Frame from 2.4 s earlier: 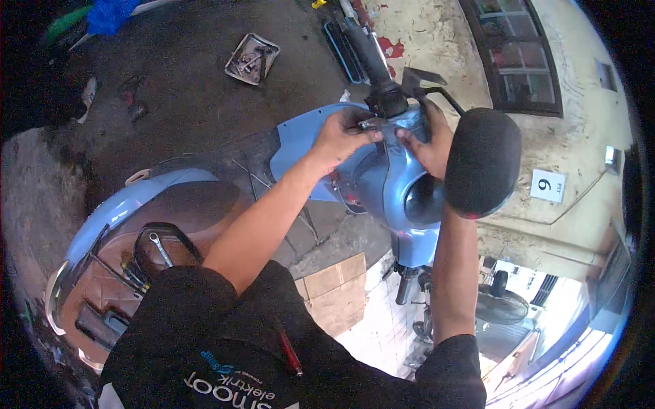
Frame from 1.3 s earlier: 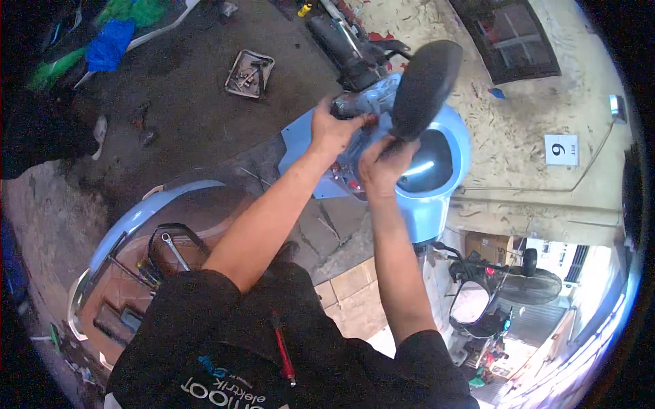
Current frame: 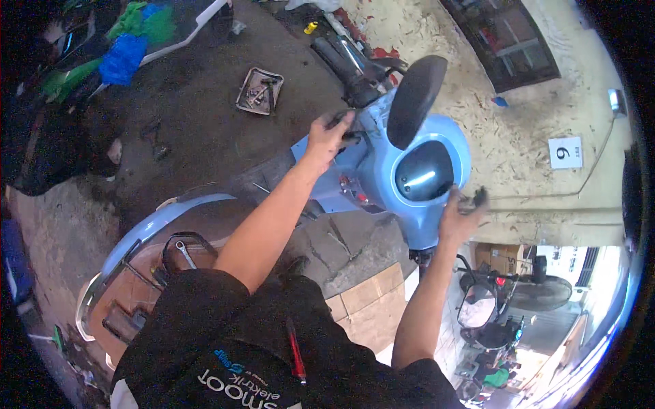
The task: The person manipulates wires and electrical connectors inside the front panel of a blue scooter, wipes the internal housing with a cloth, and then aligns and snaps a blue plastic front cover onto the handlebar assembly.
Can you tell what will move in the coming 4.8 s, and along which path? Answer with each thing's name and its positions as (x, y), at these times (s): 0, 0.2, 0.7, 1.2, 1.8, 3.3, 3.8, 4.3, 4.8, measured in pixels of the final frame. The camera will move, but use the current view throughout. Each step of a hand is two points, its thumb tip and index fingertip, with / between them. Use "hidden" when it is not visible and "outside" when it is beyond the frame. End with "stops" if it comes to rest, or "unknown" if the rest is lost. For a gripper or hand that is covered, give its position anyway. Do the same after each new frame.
scooter handlebar with blue plastic cover: (418, 171) (406, 169) (402, 174) (396, 177) (399, 178) (410, 170) (419, 170) (410, 160) (389, 143)
left hand: (358, 120)/(352, 115) (346, 113)/(349, 113) (351, 118)/(354, 116) (352, 125)/(352, 117) (356, 129)/(349, 118) (357, 122)/(351, 114) (359, 125)/(337, 110) (391, 121)/(355, 109) (372, 124)/(343, 106)
right hand: (456, 184)/(471, 191) (404, 130)/(422, 109) (362, 125)/(392, 80) (365, 123)/(398, 86) (369, 109)/(398, 89) (374, 128)/(388, 80) (396, 123)/(397, 92) (363, 242)/(374, 227) (352, 279)/(356, 270)

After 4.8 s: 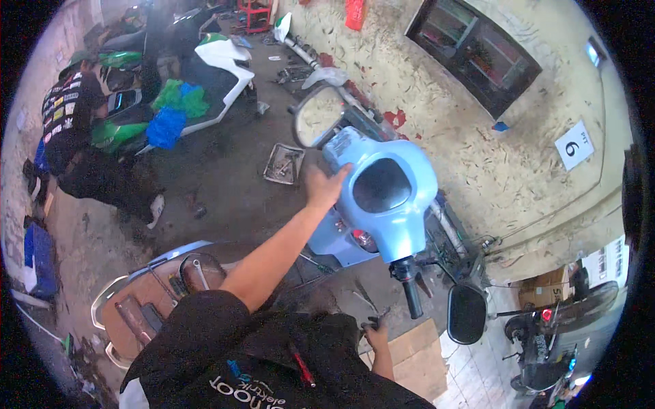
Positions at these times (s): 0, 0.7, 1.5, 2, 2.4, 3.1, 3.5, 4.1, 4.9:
scooter handlebar with blue plastic cover: (383, 189) (395, 199) (413, 203) (410, 201) (390, 196) stops
left hand: (354, 169)/(335, 160) (372, 175)/(350, 160) (391, 234)/(366, 244) (387, 235)/(357, 238) (381, 241)/(356, 239) (286, 271)/(279, 256) (291, 273)/(282, 260) (284, 257)/(276, 243) (306, 119)/(323, 116)
right hand: (367, 327)/(372, 320) (417, 333)/(419, 327) (406, 233)/(399, 231) (412, 241)/(409, 231) (431, 296)/(428, 292) (373, 245)/(382, 243) (377, 247)/(385, 243) (358, 254)/(371, 251) (417, 293)/(438, 274)

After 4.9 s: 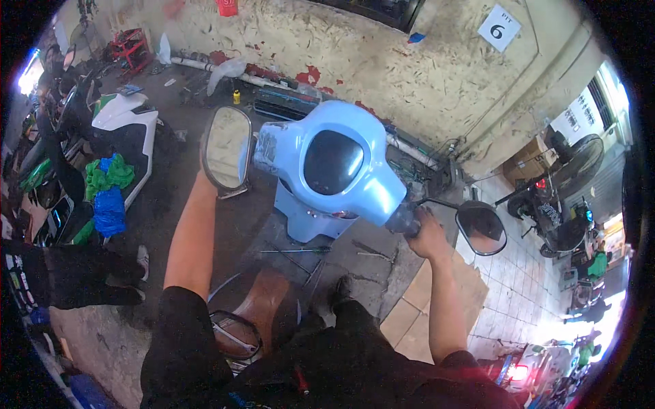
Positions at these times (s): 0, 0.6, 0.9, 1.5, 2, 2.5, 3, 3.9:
scooter handlebar with blue plastic cover: (334, 164) (330, 162) (327, 161) (328, 160) (317, 157) (356, 136) (344, 131) (345, 140)
left hand: (211, 136)/(226, 123) (222, 153)/(229, 143) (222, 153)/(228, 143) (229, 155)/(230, 148) (224, 158)/(221, 155) (239, 265)/(216, 251) outside outside
right hand: (411, 234)/(420, 206) (414, 225)/(424, 196) (414, 222)/(425, 199) (412, 224)/(423, 195) (407, 217)/(418, 192) (392, 196)/(399, 177) (364, 190)/(369, 170) (408, 219)/(418, 200)

